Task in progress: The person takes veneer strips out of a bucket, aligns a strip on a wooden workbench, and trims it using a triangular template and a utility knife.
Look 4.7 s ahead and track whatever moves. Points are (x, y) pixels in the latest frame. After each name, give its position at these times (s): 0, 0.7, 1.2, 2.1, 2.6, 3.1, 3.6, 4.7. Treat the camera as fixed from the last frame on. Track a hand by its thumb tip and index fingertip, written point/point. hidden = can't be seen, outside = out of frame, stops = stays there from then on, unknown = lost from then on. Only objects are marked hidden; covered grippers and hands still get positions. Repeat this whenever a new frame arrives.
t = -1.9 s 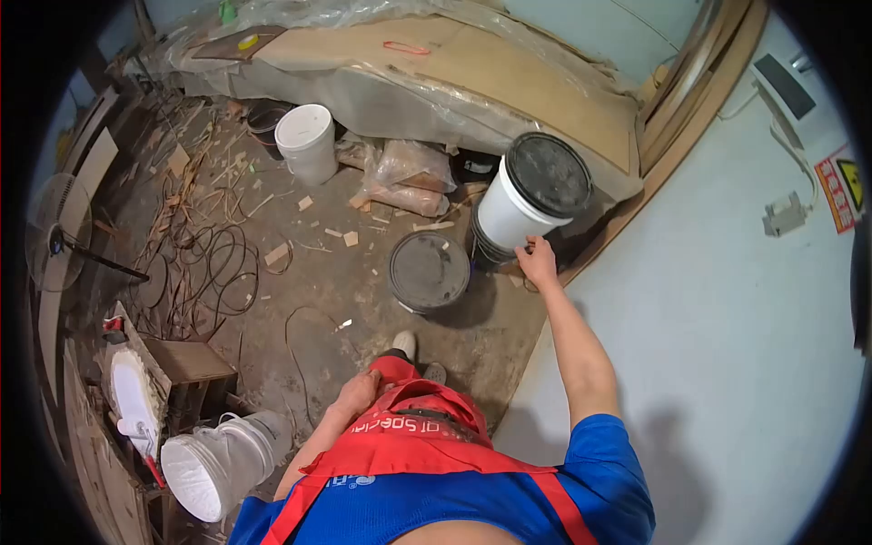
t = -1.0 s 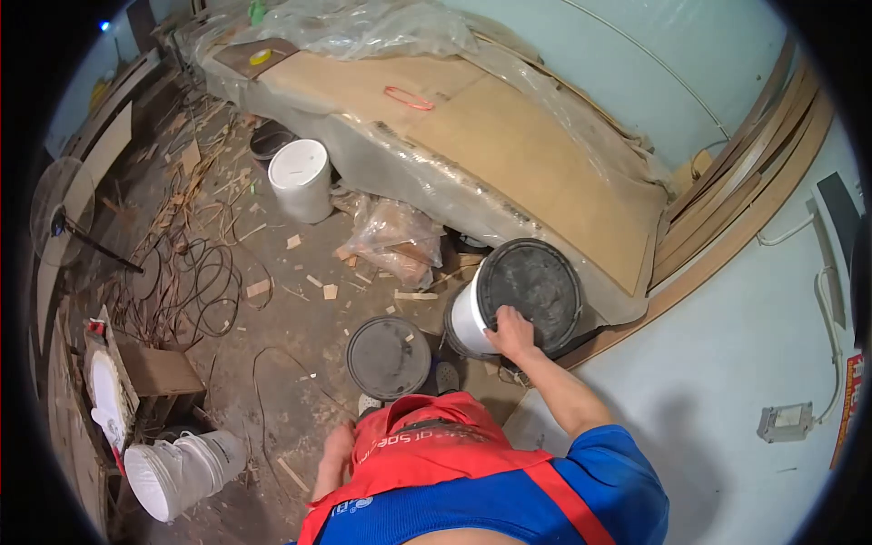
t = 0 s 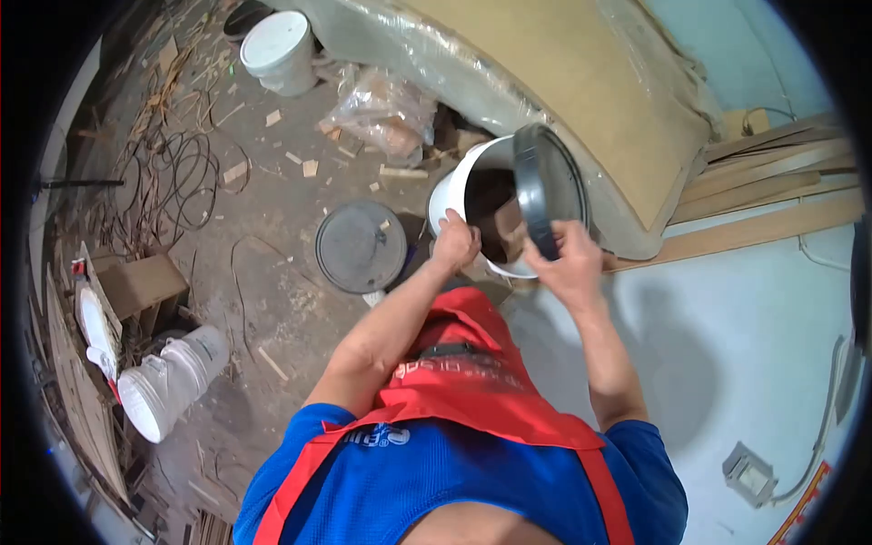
black bucket lid: (549, 191) (661, 227) (662, 267) (671, 250) (618, 221) (552, 222) (525, 223) (375, 426)
bundle of dark brown veneer strips: (493, 211) (522, 199) (516, 205) (688, 171) outside (65, 273) (66, 253) (152, 463)
left hand: (479, 222)/(452, 214) (528, 214)/(520, 192) (517, 226)/(503, 223) unknown
right hand: (536, 237)/(553, 224) (702, 272)/(706, 266) (701, 309)/(702, 305) (672, 269)/(682, 266) (576, 240)/(600, 231) (484, 221)/(505, 209) (466, 226)/(477, 215) (239, 462)/(242, 457)

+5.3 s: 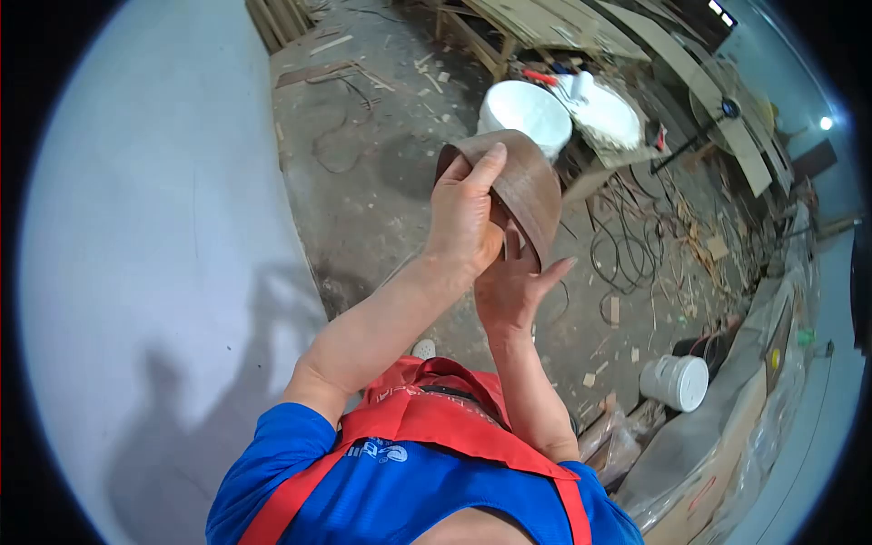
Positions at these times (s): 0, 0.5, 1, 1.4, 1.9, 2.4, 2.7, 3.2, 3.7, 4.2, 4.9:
bundle of dark brown veneer strips: (518, 170) (404, 26) outside outside outside outside outside outside outside outside outside
left hand: (498, 145)/(500, 137) (346, 66)/(368, 67) (339, 87)/(379, 91) (343, 45)/(378, 54) (343, 6)/(368, 1) outside outside outside outside outside outside
right hand: (563, 251)/(529, 215) (444, 6)/(433, 6) outside outside outside outside outside outside outside outside outside

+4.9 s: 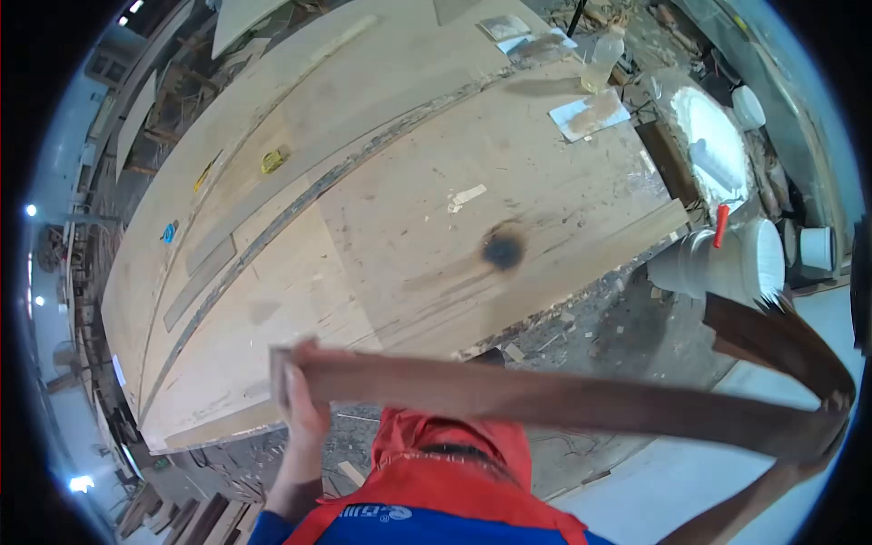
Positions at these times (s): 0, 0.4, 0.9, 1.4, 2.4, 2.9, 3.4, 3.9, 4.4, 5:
bundle of dark brown veneer strips: (559, 399) (422, 391) (467, 375) (198, 251) (244, 330) (264, 327) (270, 315) (269, 288) (293, 279) (283, 292)
left hand: (283, 369)/(298, 342) (362, 392)/(360, 376) (274, 360)/(287, 344) (121, 282)/(130, 261) (148, 365)/(152, 352) (153, 378)/(157, 368) (156, 377)/(160, 366) (149, 355)/(155, 343) (141, 359)/(147, 347) (164, 363)/(167, 349)
right hand: (829, 426)/(841, 399) (709, 386)/(713, 383) (793, 415)/(797, 393) outside (334, 278)/(336, 283) (376, 265)/(381, 263) (444, 209)/(459, 201) (476, 113)/(496, 104) (463, 187)/(473, 189) (483, 209)/(490, 210)

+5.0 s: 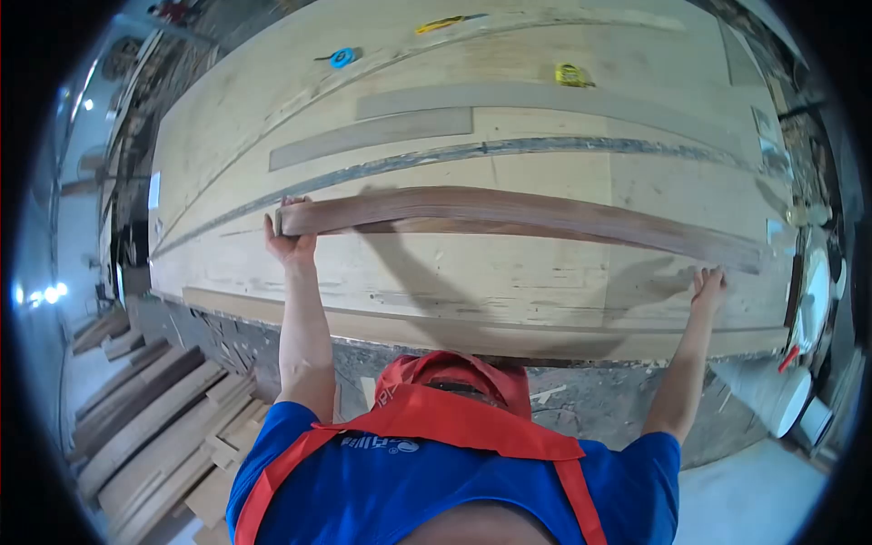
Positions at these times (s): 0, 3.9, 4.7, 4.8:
bundle of dark brown veneer strips: (504, 210) hidden (166, 241) (167, 239)
long stained gray straightedge: (436, 154) (436, 154) (213, 210) (213, 206)

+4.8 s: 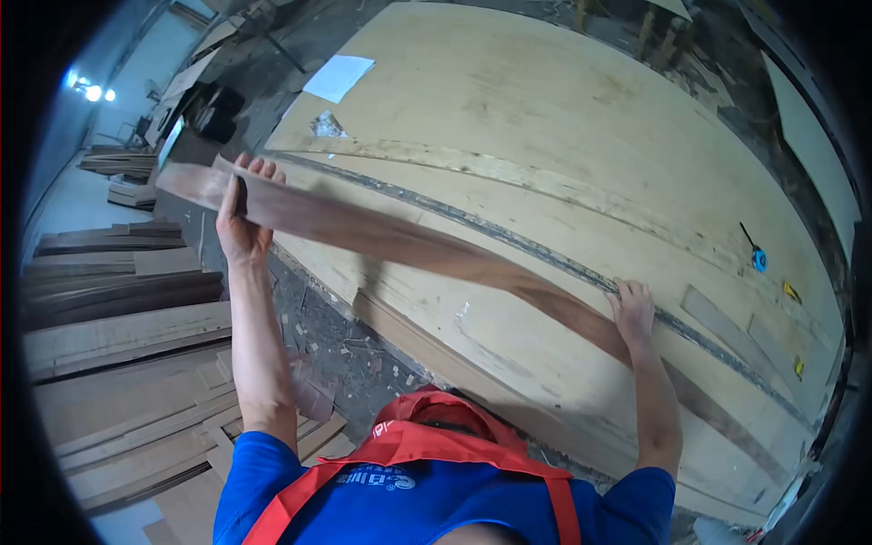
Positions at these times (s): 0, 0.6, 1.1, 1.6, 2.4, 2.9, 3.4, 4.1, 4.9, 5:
bundle of dark brown veneer strips: (490, 268) (459, 287) (475, 279) (459, 264) (414, 235) (395, 225) (468, 270) (659, 421) stops
long stained gray straightedge: (552, 258) (556, 189) (616, 196) stops
long pale wooden template strip: (538, 413) (538, 413) (538, 413) (538, 413) (538, 413) (538, 413) (538, 413) (586, 470) (586, 465) (592, 466)
left hand: (230, 178)/(246, 155) (263, 189)/(273, 169) (282, 158)/(298, 144) (297, 164)/(310, 155) (297, 165)/(304, 160) (287, 165)/(289, 163) (294, 172)/(302, 171) (451, 384)/(457, 370) stops
right hand: (610, 296)/(616, 280) (620, 236)/(631, 225) (535, 315)/(550, 305) (502, 315)/(521, 303) (491, 300)/(511, 289) (453, 294)/(472, 285) (450, 333)/(461, 329) (509, 417)/(522, 411) (515, 416)/(520, 414) (517, 415)/(523, 412)

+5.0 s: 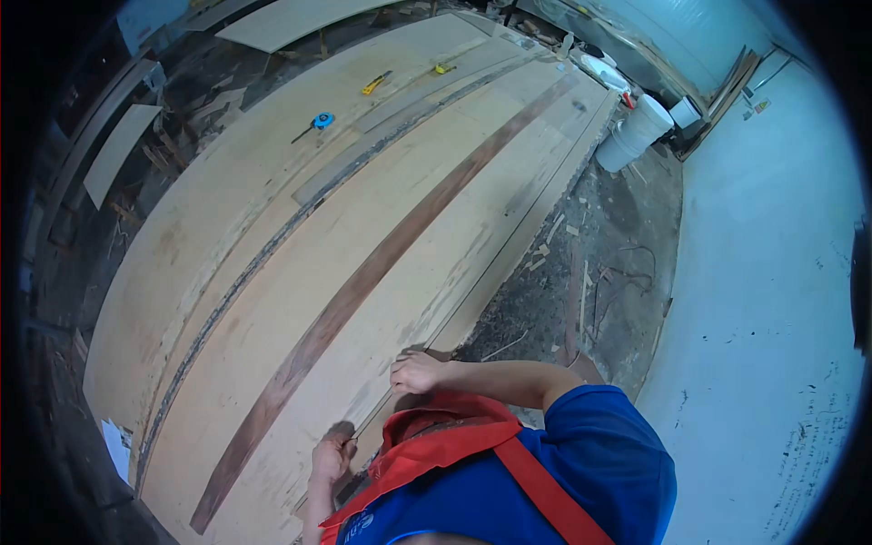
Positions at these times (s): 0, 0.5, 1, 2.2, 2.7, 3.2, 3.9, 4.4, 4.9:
long pale wooden template strip: (461, 311) (462, 299) (452, 281) (389, 250) (310, 343) (319, 343) (406, 236) (400, 239) (399, 236)
left hand: (355, 445)/(351, 440) (355, 420)/(332, 404) (291, 467)/(266, 451) (253, 434)/(238, 418) (261, 422)/(243, 412) (270, 423)/(252, 414) (262, 430)/(245, 416) (265, 431)/(247, 415) (339, 379)/(324, 367)
right hand: (395, 390)/(397, 383) (359, 407)/(357, 390) (472, 254)/(460, 236) (440, 209)/(427, 200) (435, 213)/(418, 204) (439, 216)/(420, 207) (429, 223)/(416, 213) (430, 227)/(413, 212) (442, 317)/(436, 300)

